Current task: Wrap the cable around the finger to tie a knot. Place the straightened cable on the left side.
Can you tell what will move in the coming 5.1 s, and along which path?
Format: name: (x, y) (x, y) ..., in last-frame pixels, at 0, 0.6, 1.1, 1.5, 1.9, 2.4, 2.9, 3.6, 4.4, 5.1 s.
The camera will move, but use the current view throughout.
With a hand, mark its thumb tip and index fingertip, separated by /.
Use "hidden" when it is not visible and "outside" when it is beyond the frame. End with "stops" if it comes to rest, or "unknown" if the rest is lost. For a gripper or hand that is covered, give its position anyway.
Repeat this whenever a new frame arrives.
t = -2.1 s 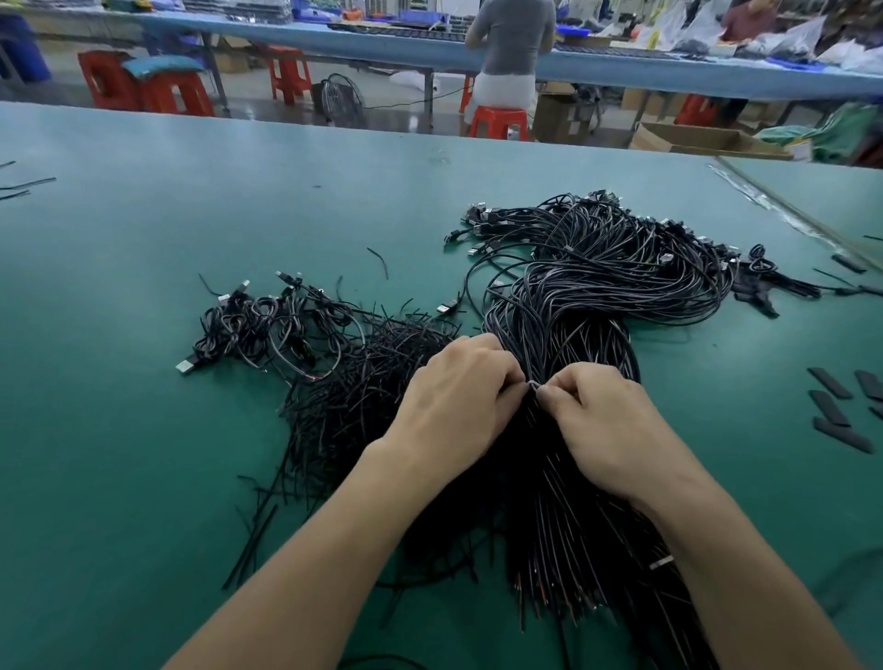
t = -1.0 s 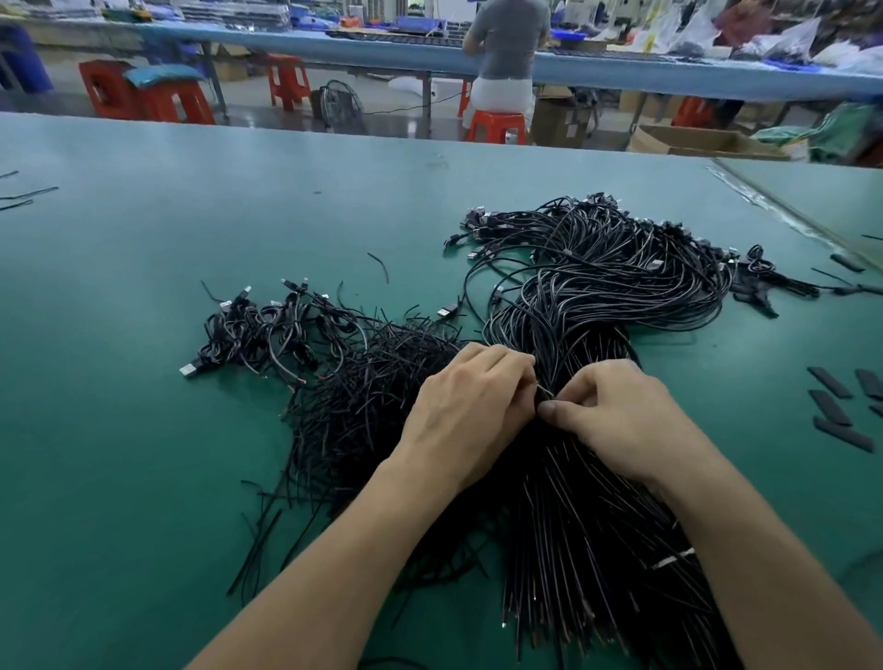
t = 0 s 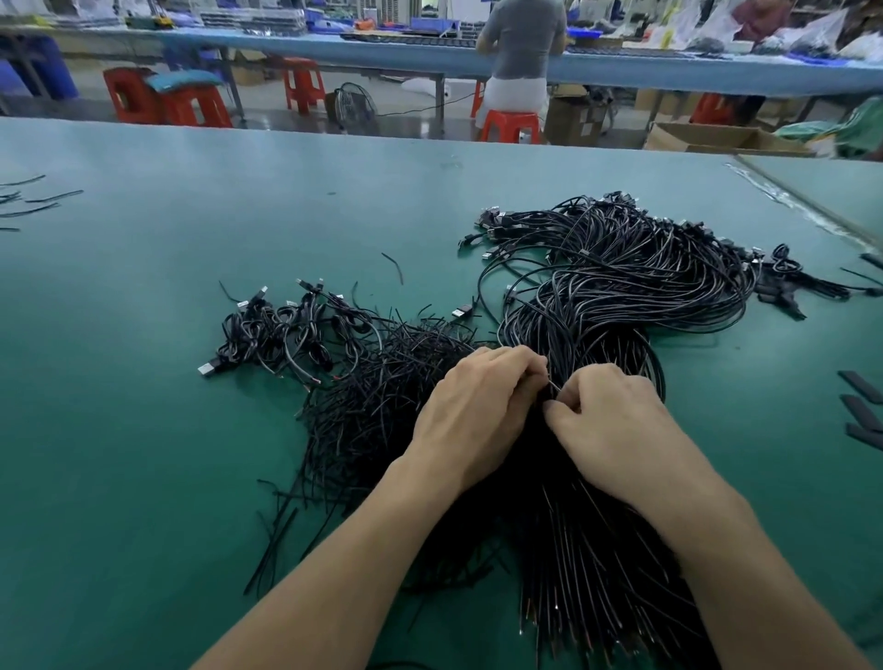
black USB cable: (550, 397) (542, 391) (612, 475) (551, 397) (557, 423) (611, 350) (607, 327) (500, 401) (494, 360) (483, 390)
left hand: (538, 375)/(539, 381) (537, 375)/(540, 381) (531, 362)/(536, 374) (536, 362)/(536, 370) (533, 369)/(539, 374) (602, 320)/(579, 359) (593, 286)/(585, 367) (472, 275)/(513, 278) (476, 261)/(541, 274) (506, 265)/(499, 303)
right hand: (544, 402)/(554, 415) (527, 394)/(556, 411) (608, 501)/(626, 495) (535, 394)/(558, 411) (542, 425)/(573, 440) (570, 329)/(571, 345) (594, 329)/(583, 352) (504, 410)/(540, 443) (501, 406)/(511, 438) (527, 368)/(530, 412)

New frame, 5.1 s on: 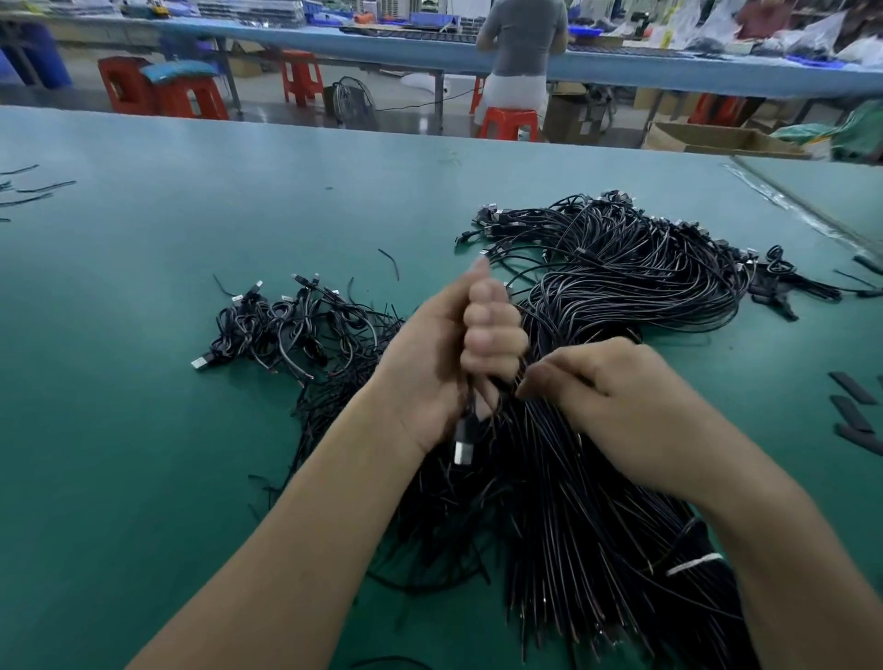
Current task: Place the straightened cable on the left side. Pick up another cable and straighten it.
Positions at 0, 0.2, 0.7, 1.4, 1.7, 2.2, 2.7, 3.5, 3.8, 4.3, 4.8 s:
black USB cable: (477, 387) (476, 367) (528, 358) (538, 396) (536, 358) (476, 308) (455, 293) (457, 286) (483, 295) (520, 318) (531, 355)
black twist tie: hidden hidden hidden hidden hidden hidden hidden (502, 425) (566, 320) (524, 337) (536, 335)
left hand: (501, 262)/(494, 300) (466, 271)/(514, 285) (570, 313)/(517, 375) (559, 284)/(616, 364) (539, 285)/(575, 388) (473, 250)/(500, 339) (435, 251)/(439, 315) (440, 241)/(430, 308) (466, 237)/(479, 325) (509, 257)/(554, 319) (531, 275)/(530, 360)
right hand: (521, 366)/(523, 410) (484, 411)/(516, 453) (556, 348)/(575, 362) (551, 319)/(574, 337) (556, 314)/(575, 329) (554, 298)/(571, 330) (421, 464)/(466, 472) (496, 408)/(507, 433) (568, 309)/(565, 337) (534, 340)/(519, 350) (537, 329)/(524, 344)

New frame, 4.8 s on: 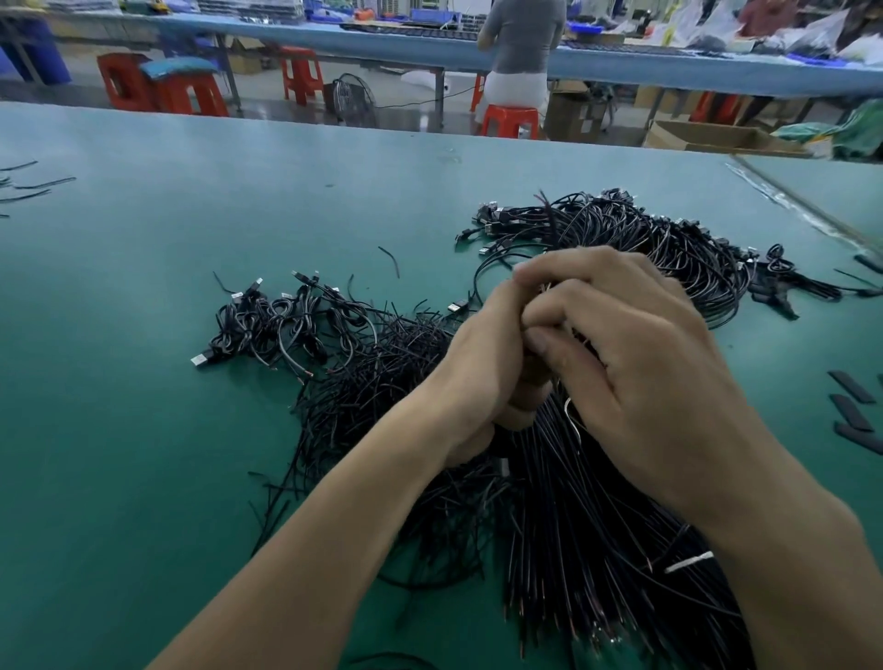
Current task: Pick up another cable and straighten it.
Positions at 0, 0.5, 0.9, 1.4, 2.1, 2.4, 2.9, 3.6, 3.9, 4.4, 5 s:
black USB cable: (531, 352) (543, 355) (522, 379) (542, 359) (543, 358) (536, 347) (555, 329) (568, 300) (562, 302) (569, 331) (551, 322)
black twist tie: (537, 332) (551, 330) hidden hidden hidden (541, 335) (573, 310) (569, 322) stops
left hand: (531, 272)/(530, 357) (585, 436)/(573, 394) (554, 389)/(547, 385) (541, 359)/(547, 361) (540, 367)/(541, 341) (564, 378)/(570, 365) (567, 313)/(569, 305) (580, 313)/(569, 312) (561, 341)/(566, 301) (594, 353)/(548, 321) (520, 322)/(559, 307)
right hand: (537, 327)/(524, 342) (563, 326)/(550, 325) (524, 369)/(524, 393) (538, 337)/(524, 338) (541, 355)/(532, 341) (549, 335)/(548, 326) (576, 304)/(601, 304) (568, 319)/(609, 314) (567, 325)/(607, 323) (576, 310)/(613, 314) (560, 317)/(590, 319)

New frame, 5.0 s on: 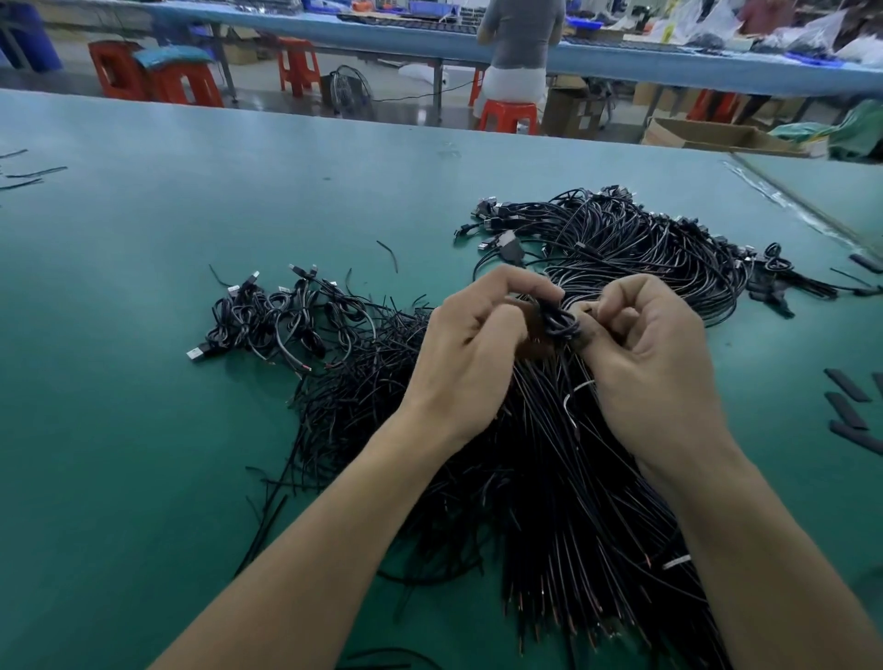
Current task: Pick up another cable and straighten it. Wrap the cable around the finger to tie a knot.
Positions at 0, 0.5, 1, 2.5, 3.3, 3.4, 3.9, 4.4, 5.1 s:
black USB cable: (553, 318) (560, 285) (585, 366) (362, 229) (296, 296) (289, 303) stops
black USB cable: hidden hidden hidden hidden (534, 399) (541, 392) (583, 329) (586, 408) (569, 393)
black twist tie: (573, 325) (567, 318) (585, 315) (368, 243) hidden hidden hidden hidden hidden
left hand: (521, 317)/(561, 303) (565, 331)/(569, 285) (565, 318)/(586, 319) (392, 247)/(386, 215) (402, 278)/(405, 275) (472, 299)/(476, 297) (577, 420)/(560, 340) (518, 360)/(534, 324) (614, 423)/(611, 427)
right hand: (561, 313)/(592, 315) (565, 319)/(605, 319) (586, 306)/(634, 309) (553, 334)/(557, 326) (523, 393)/(536, 401) (527, 388)/(538, 403) (584, 315)/(568, 353) (592, 423)/(595, 457) (575, 308)/(561, 366)

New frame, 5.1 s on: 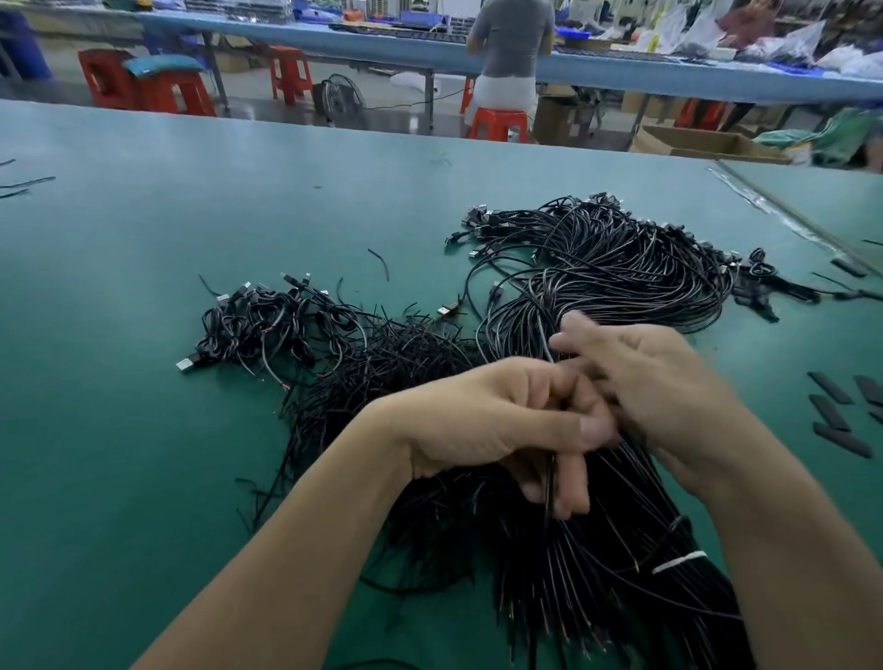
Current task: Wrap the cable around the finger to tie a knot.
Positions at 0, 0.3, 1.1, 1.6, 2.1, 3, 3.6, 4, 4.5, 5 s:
black USB cable: (557, 401) (587, 398) (582, 323) (557, 356) (587, 310) (480, 377) (509, 339) (488, 350) (481, 350) (527, 369)
left hand: (601, 430)/(598, 434) (597, 451)/(596, 451) (585, 338)/(615, 359) (544, 306)/(564, 263) (577, 307)/(583, 391) (484, 261)/(526, 265) (542, 281)/(567, 336) (494, 269)/(529, 270) (514, 253)/(530, 289) (542, 323)/(559, 375)
right hand: (562, 316)/(549, 373) (558, 368)/(544, 351) (602, 266)/(541, 330) (540, 348)/(528, 381) (582, 295)/(588, 274) (494, 384)/(485, 393) (562, 310)/(552, 333) (520, 380)/(522, 399) (537, 328)/(528, 357) (535, 367)/(540, 369)

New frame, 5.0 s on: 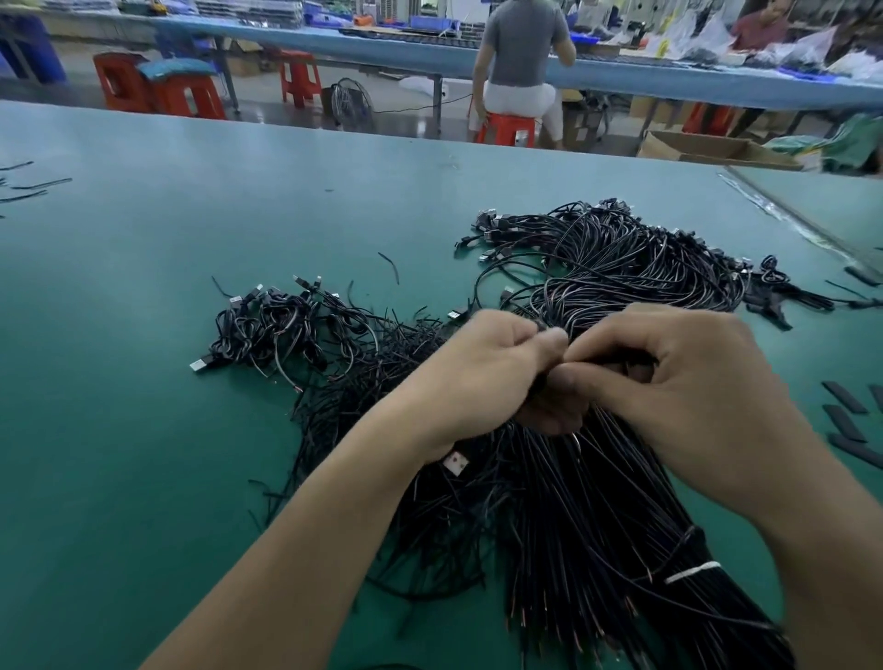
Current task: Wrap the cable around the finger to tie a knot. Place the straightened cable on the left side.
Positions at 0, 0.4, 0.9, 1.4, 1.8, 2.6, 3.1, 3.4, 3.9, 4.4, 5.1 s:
black USB cable: (541, 376) (515, 376) (541, 388) (540, 362) (443, 291) (483, 293) (568, 364) (585, 369) (526, 326) (512, 356) (539, 390)
black twist tie: hidden hidden hidden hidden hidden (544, 341) (633, 304) (612, 306) (514, 330) (518, 317) (527, 368)
left hand: (556, 330)/(573, 382) (574, 322)/(530, 378) (562, 302)/(593, 371) (556, 290)/(539, 387) (422, 235)/(449, 334) (458, 228)/(461, 324) (586, 294)/(553, 399) (601, 305)/(599, 360) (526, 250)/(553, 323) (520, 238)/(515, 385) (562, 414)/(538, 407)
right hand: (551, 373)/(555, 376) (576, 361)/(573, 350) (543, 356)/(556, 340) (547, 338)/(555, 315) (479, 416)/(500, 416) (539, 340)/(539, 352) (643, 266)/(635, 287) (600, 281)/(598, 305) (527, 352)/(515, 347) (533, 345)/(517, 354) (531, 371)/(525, 369)

